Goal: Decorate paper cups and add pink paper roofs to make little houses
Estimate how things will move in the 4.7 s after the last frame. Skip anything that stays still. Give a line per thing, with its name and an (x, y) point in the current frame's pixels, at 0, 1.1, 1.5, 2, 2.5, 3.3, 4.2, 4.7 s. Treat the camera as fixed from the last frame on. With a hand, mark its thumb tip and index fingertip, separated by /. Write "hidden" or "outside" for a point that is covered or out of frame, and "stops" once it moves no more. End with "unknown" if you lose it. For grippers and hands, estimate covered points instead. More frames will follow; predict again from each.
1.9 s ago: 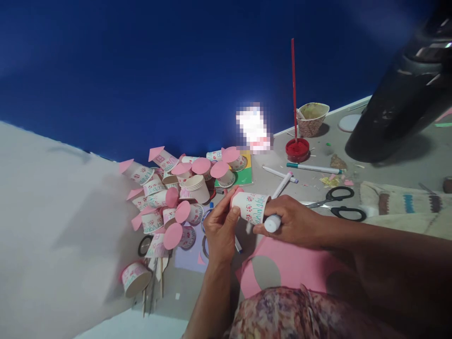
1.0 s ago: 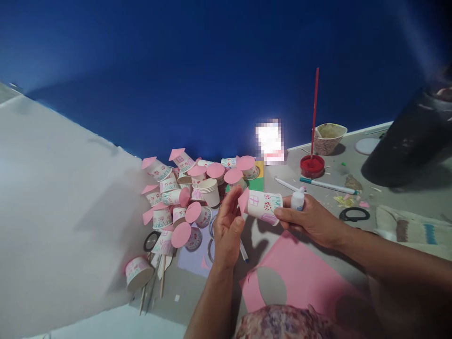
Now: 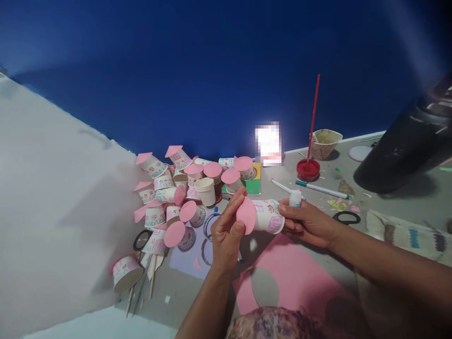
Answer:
decorated cup house with pink roof: (260, 216) (238, 208) (259, 211) (253, 212) stops
white glue stick: (295, 200) (295, 194) (299, 194) (296, 193) (277, 193) (270, 194) stops
left hand: (240, 224)/(238, 196) (248, 215)/(234, 198) (267, 218)/(255, 201) (234, 228)/(228, 207) (236, 204)/(236, 201) (240, 202)/(242, 198) (244, 201)/(241, 198) (245, 201)/(241, 198)
right hand: (278, 207)/(288, 219) (271, 202)/(277, 208) (276, 196)/(280, 202) (276, 195)/(282, 202) (261, 198)/(263, 202) (257, 198)/(259, 200) (258, 198)/(265, 207) (255, 199)/(264, 206)

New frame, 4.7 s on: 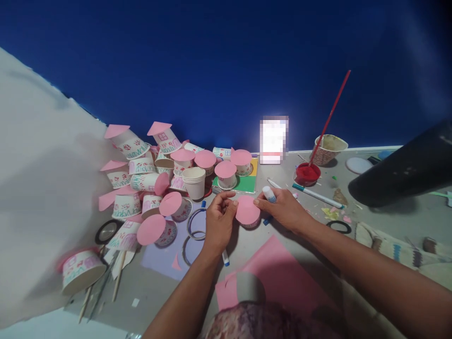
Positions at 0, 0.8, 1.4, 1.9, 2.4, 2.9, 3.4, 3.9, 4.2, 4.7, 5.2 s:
decorated cup house with pink roof: (247, 212) (246, 211) (246, 212) (246, 211) (247, 210) (248, 212) (248, 211) (246, 210) (214, 201) (213, 214) (231, 225)
white glue stick: (269, 194) (268, 193) (268, 193) (274, 197) (269, 215) (266, 214) (268, 214) (286, 189) (281, 199) (276, 214) (277, 211)
left hand: (240, 200)/(235, 196) (247, 213)/(242, 197) (250, 214)/(244, 198) (242, 211)/(239, 197) (239, 213)/(240, 206) (246, 215)/(246, 197) (242, 214)/(241, 198) (251, 225)/(229, 188) (214, 215)/(179, 180) (195, 228)/(182, 197) (226, 238)/(197, 200)
right hand: (252, 200)/(260, 208) (253, 199)/(258, 207) (254, 199)/(259, 207) (260, 198)/(257, 199) (259, 207)/(250, 203) (257, 212)/(245, 200) (255, 213)/(247, 201) (268, 191)/(265, 189) (264, 198)/(261, 197) (263, 209)/(259, 209) (263, 207)/(261, 209)

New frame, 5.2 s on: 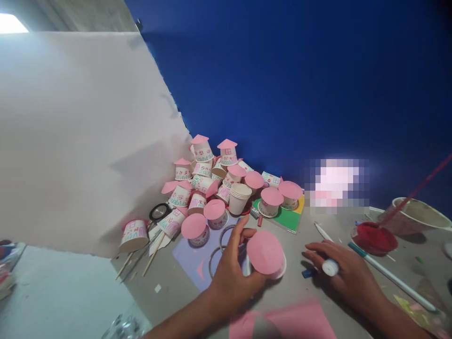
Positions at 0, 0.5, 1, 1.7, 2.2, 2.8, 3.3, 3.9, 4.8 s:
decorated cup house with pink roof: (266, 255) (163, 167) (172, 172) stops
white glue stick: (330, 267) (336, 273) (333, 276) (329, 275) (327, 276) (364, 252) (356, 256) (399, 251) outside
plain white paper cup: (240, 194) (240, 194) (240, 194) (238, 194) (238, 195) (278, 242) (277, 246) (276, 251) (281, 257)
white marker with pink end: (341, 273) (341, 273) (341, 273) (341, 273) (341, 273) (341, 273) (341, 273) (341, 273) (328, 266)
left hand: (265, 268)/(246, 215) (170, 171)/(132, 150) (208, 216)/(211, 208) (228, 198)/(232, 202) (229, 195)/(227, 199) (264, 238)/(258, 241) unknown
right hand: (312, 254)/(307, 254) (314, 257)/(311, 262) (313, 257)/(309, 262) (312, 255)/(308, 260) (311, 256)/(307, 261) (325, 239)/(317, 244) (322, 253)/(305, 242) (371, 258)/(375, 259) (349, 269)/(341, 265)

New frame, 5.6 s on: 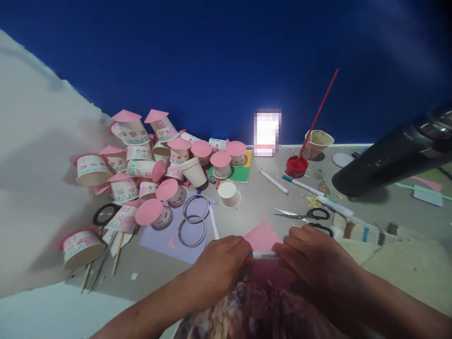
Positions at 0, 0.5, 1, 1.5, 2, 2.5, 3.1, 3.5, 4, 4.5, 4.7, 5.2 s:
plain white paper cup: (229, 195) (229, 195) (233, 195) (231, 197) (236, 199) (237, 199) (237, 201) (238, 202) stops
white marker with pink end: (268, 254) (307, 227) (296, 199) (275, 185) (275, 197) (271, 211) (268, 213) (268, 213) (271, 216) (274, 214) (270, 219) (273, 216)
blue marker cap: (251, 254) (217, 225) (254, 218) stops
left hand: (253, 260)/(254, 264) (215, 213)/(210, 200) (234, 198)/(227, 184) (222, 185)/(241, 185) (227, 187)/(243, 188) (229, 188)/(243, 188) (230, 188)/(244, 188) (231, 189)/(243, 190) stops
right hand: (278, 265)/(281, 268) (326, 236)/(311, 219) (297, 201)/(287, 192) (285, 186)/(279, 184) (271, 198)/(270, 197) (265, 214)/(266, 211) (263, 218)/(263, 214) (263, 217)/(263, 214) (265, 218)/(264, 217) (267, 214)/(267, 214) (264, 219)/(262, 220) (268, 213)/(266, 215)

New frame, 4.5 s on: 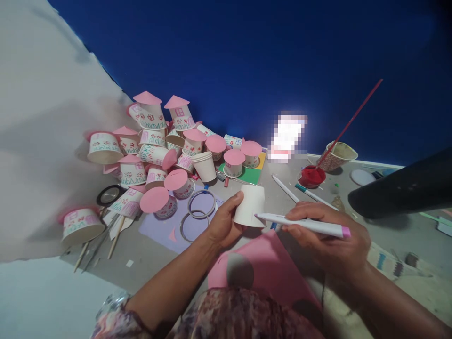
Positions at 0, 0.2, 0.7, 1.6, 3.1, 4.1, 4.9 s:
white marker with pink end: (303, 224) (300, 229) (304, 225) (301, 231) (304, 231) (312, 236) (313, 241)
right hand: (286, 222)/(287, 222) (283, 227)/(282, 228) (289, 221)/(287, 223) (285, 227)/(281, 229) (288, 226)/(285, 228) (292, 230)/(287, 231) (290, 236)/(290, 238)

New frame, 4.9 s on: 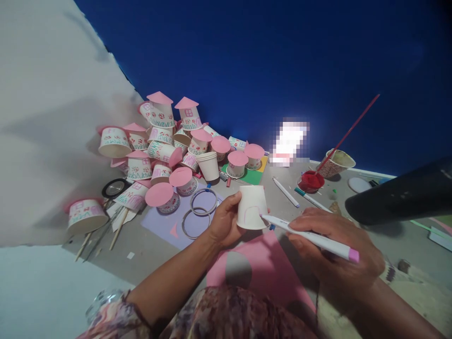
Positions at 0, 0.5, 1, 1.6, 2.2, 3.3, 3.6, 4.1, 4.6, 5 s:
plain white paper cup: (252, 207) (251, 206) (255, 209) (256, 210) stops
white marker with pink end: (311, 236) (312, 239) (312, 233) (307, 236) (308, 236) (307, 245) (306, 247) (312, 241) (315, 241) (319, 239)
left hand: (243, 191)/(261, 190) (242, 190)/(258, 189) (248, 194)/(256, 191) (251, 198)/(259, 190) (253, 200)/(258, 191) stops
right hand: (290, 232)/(290, 232) (291, 235)/(289, 237) (291, 229)/(290, 228) (290, 230)/(289, 231) (290, 230)/(288, 233) (291, 239)/(288, 245) (289, 243)/(286, 251) (293, 236)/(290, 239) (296, 232)/(293, 238) (297, 232)/(296, 234)

